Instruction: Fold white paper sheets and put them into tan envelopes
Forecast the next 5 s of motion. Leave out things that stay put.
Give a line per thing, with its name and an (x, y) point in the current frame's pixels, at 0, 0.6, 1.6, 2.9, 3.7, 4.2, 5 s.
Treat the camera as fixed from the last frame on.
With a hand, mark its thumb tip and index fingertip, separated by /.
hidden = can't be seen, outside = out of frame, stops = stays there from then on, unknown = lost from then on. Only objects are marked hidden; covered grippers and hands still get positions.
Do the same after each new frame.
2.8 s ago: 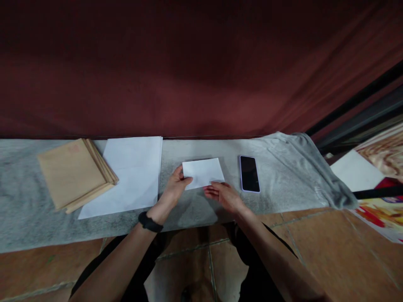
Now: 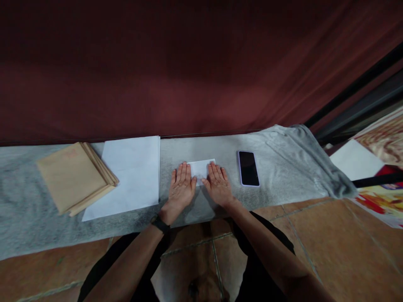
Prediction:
left hand: (193, 179)/(188, 166) (203, 180)/(203, 167) (195, 177)/(185, 164) (211, 205)/(207, 186) (208, 202)/(203, 186) (199, 185)/(191, 171) (192, 177)/(183, 164)
right hand: (203, 180)/(209, 166) (201, 173)/(203, 163) (204, 174)/(212, 161) (202, 181)/(204, 167) (198, 180)/(200, 166) (203, 181)/(207, 166) (209, 184)/(216, 168)

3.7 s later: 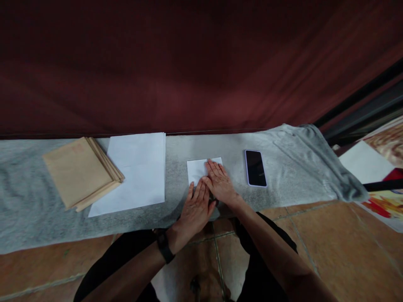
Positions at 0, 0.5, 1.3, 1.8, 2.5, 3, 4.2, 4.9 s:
left hand: (214, 201)/(209, 184) (205, 183)/(197, 169) (198, 175)/(188, 162) (208, 192)/(209, 175) (205, 191)/(195, 174) (207, 184)/(208, 167) (200, 176)/(191, 163) (200, 177)/(191, 164)
right hand: (204, 178)/(206, 164) (209, 179)/(213, 164) (215, 183)/(222, 167) (208, 191)/(210, 173) (215, 190)/(220, 172) (205, 179)/(206, 166) (212, 174)/(219, 160) (217, 177)/(223, 163)

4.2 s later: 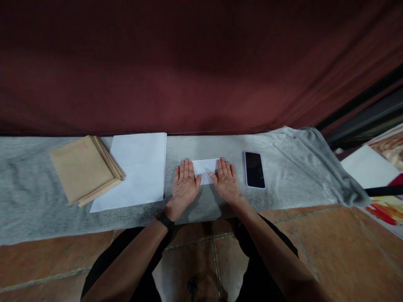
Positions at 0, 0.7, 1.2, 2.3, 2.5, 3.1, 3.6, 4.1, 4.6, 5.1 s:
left hand: (199, 176)/(191, 163) (199, 177)/(191, 164) (206, 192)/(206, 175) (205, 184)/(207, 167) (203, 182)/(206, 165) (203, 175)/(198, 162) (204, 177)/(194, 164) (203, 180)/(191, 165) (203, 182)/(191, 167) (201, 186)/(190, 169)
right hand: (211, 174)/(218, 161) (216, 177)/(222, 164) (207, 189)/(209, 174) (205, 178)/(207, 167) (203, 176)/(205, 165) (206, 173)/(211, 161) (208, 174)/(215, 161) (210, 176)/(219, 162) (212, 177)/(221, 163) (214, 177)/(221, 163)

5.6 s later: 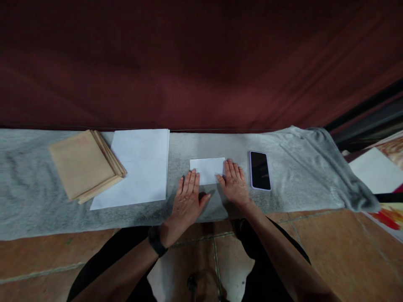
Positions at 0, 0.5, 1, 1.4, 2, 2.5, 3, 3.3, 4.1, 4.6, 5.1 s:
left hand: (209, 195)/(199, 176) (219, 206)/(211, 183) (218, 205)/(210, 184) (216, 204)/(207, 182) (207, 187)/(204, 170) (207, 179)/(205, 164) (205, 175)/(198, 161) (210, 183)/(212, 167) (205, 180)/(197, 164) (210, 195)/(211, 177) (202, 192)/(202, 178)
right hand: (218, 176)/(226, 162) (214, 179)/(217, 164) (209, 189)/(210, 172) (215, 187)/(218, 169) (217, 181)/(220, 166) (212, 178)/(215, 164) (216, 173)/(221, 161) (207, 176)/(208, 163) (216, 176)/(223, 161) (206, 190)/(210, 173) (214, 189)/(220, 172)

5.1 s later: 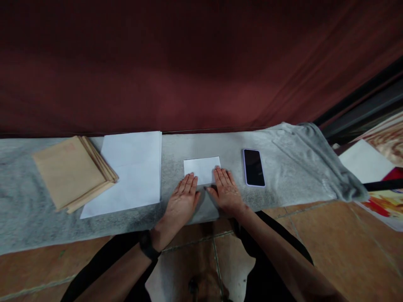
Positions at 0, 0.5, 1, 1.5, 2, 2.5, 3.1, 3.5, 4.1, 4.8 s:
folded white paper sheet: (203, 171) (202, 171) (209, 156) (206, 169) (205, 170) stops
left hand: (197, 193)/(197, 178) (189, 188)/(197, 181) (191, 172)/(182, 162) (189, 173)/(192, 170) (187, 168)/(190, 157) (206, 186)/(210, 174) (199, 187)/(206, 175) (202, 184)/(203, 167) (193, 175)/(185, 161) (214, 181)/(218, 166)
right hand: (208, 189)/(214, 171) (208, 184)/(208, 171) (216, 167)/(207, 167) (223, 166)/(223, 164) (221, 176)/(222, 165) (213, 175)/(214, 163) (218, 172)/(217, 163) (202, 181)/(203, 167) (213, 174)/(219, 161) (211, 172)/(214, 162)

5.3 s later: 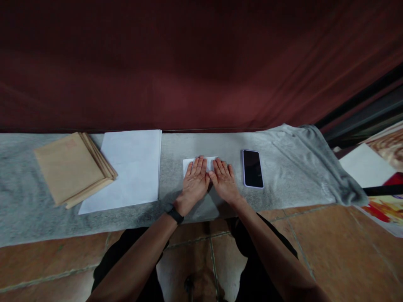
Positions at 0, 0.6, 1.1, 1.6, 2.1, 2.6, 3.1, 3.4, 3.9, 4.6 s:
left hand: (207, 174)/(206, 161) (201, 173)/(193, 159) (197, 174)/(188, 159) (210, 191)/(209, 174) (213, 194)/(213, 177) (213, 196)/(208, 176) (198, 180)/(192, 165) (203, 181)/(206, 167) (202, 174)/(195, 160) (217, 181)/(220, 173)
right hand: (210, 173)/(213, 162) (211, 172)/(216, 159) (211, 173)/(217, 160) (207, 180)/(208, 166) (209, 181)/(213, 166) (212, 181)/(217, 166) (213, 179)/(218, 165) (203, 182)/(206, 167) (208, 175)/(212, 162) (200, 200)/(201, 186)

